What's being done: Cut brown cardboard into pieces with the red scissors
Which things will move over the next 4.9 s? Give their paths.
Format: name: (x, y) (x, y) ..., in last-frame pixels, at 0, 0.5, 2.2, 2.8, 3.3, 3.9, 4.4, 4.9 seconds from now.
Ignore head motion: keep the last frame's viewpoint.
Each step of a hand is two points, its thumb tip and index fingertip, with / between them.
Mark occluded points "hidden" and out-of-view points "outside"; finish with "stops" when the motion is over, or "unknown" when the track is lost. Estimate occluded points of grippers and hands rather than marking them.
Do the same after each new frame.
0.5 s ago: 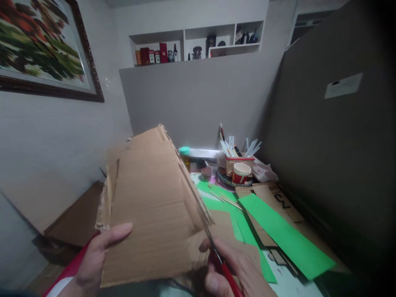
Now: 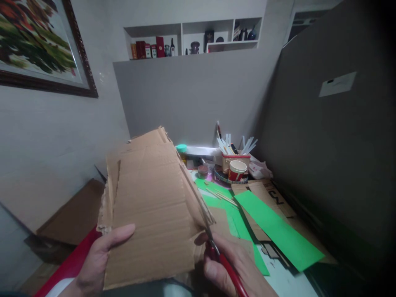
folded brown cardboard sheet: (155, 210) (157, 214) (203, 182) (164, 201) (167, 202) stops
red-handled scissors: (219, 257) (221, 256) (256, 231) (220, 246) (222, 252) (221, 248) (221, 252) (221, 251)
left hand: (141, 228)/(144, 221) (142, 238)/(153, 226) (159, 232)/(157, 201) (160, 226)/(165, 212) (163, 229)/(166, 210) (166, 229)/(172, 214) (167, 232)/(170, 215) (167, 232)/(173, 221)
right hand: (197, 259)/(198, 263) (196, 251)/(210, 266) (236, 211)/(234, 231) (200, 240)/(204, 241) (202, 240)/(208, 221) (199, 241)/(210, 216) (204, 236)/(207, 240) unknown

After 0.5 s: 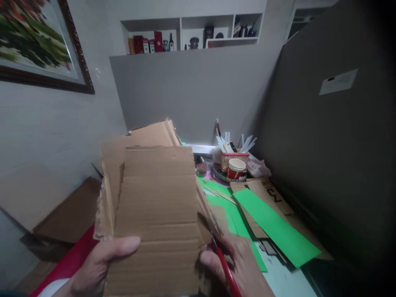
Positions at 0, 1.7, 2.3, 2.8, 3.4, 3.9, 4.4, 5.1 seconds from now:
folded brown cardboard sheet: (156, 213) (203, 180) (163, 199) (166, 201) (167, 202) (165, 200) stops
red-handled scissors: (220, 254) (256, 229) (220, 244) (221, 249) stops
left hand: (141, 236)/(152, 224) (158, 230)/(156, 199) (159, 225)/(164, 211) (162, 227)/(165, 208) (165, 228)/(171, 212) (166, 230)/(169, 214) (167, 231)/(172, 219) (167, 231)/(165, 213)
right hand: (196, 250)/(209, 263) (236, 209)/(233, 229) (199, 238)/(203, 238) (201, 238)/(207, 219) (199, 239)/(209, 214) (203, 234)/(206, 238) unknown

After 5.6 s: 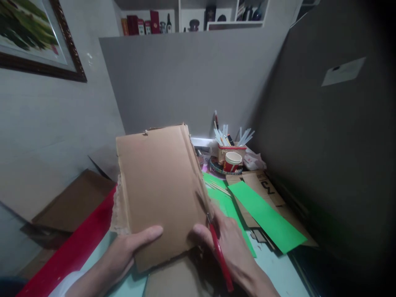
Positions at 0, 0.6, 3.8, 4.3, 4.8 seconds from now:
folded brown cardboard sheet: (159, 197) (160, 195) (182, 158) (204, 162) (206, 165)
left hand: (163, 224)/(167, 215) (163, 226)/(164, 211) (159, 181)/(166, 167) (165, 185)/(170, 168) unknown
right hand: (193, 222)/(197, 203) (195, 219)/(207, 234) unknown

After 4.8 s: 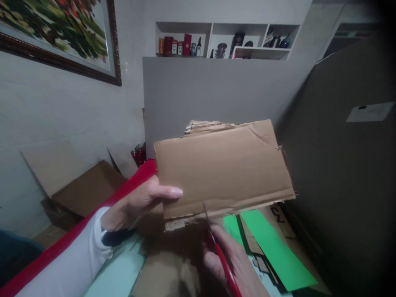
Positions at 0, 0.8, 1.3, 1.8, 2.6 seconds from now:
folded brown cardboard sheet: (217, 178) (219, 182) (221, 183) (227, 183) (222, 185)
red-handled scissors: (216, 246) (207, 250) (213, 251) stops
right hand: (201, 250)/(201, 231) (192, 234)/(198, 251) (195, 239)/(202, 248) unknown

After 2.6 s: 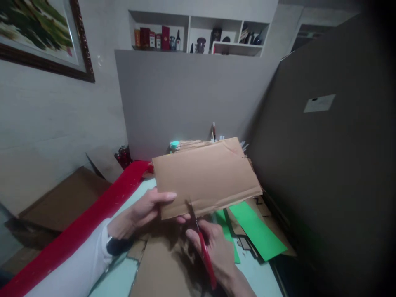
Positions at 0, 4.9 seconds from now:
folded brown cardboard sheet: (205, 178) (184, 194)
red-handled scissors: (200, 238) (222, 226)
left hand: (178, 197)/(186, 187) (171, 194)/(170, 191)
right hand: (187, 228)/(196, 242) (211, 205)/(210, 224)

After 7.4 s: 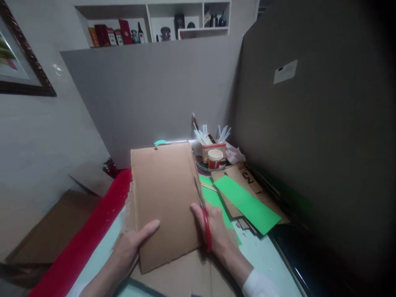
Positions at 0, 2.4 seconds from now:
folded brown cardboard sheet: (165, 205) (163, 177)
red-handled scissors: (204, 214) (196, 231)
left hand: (157, 217)/(152, 202) (135, 216)/(146, 188)
right hand: (193, 202)/(197, 218) (177, 234)/(184, 235)

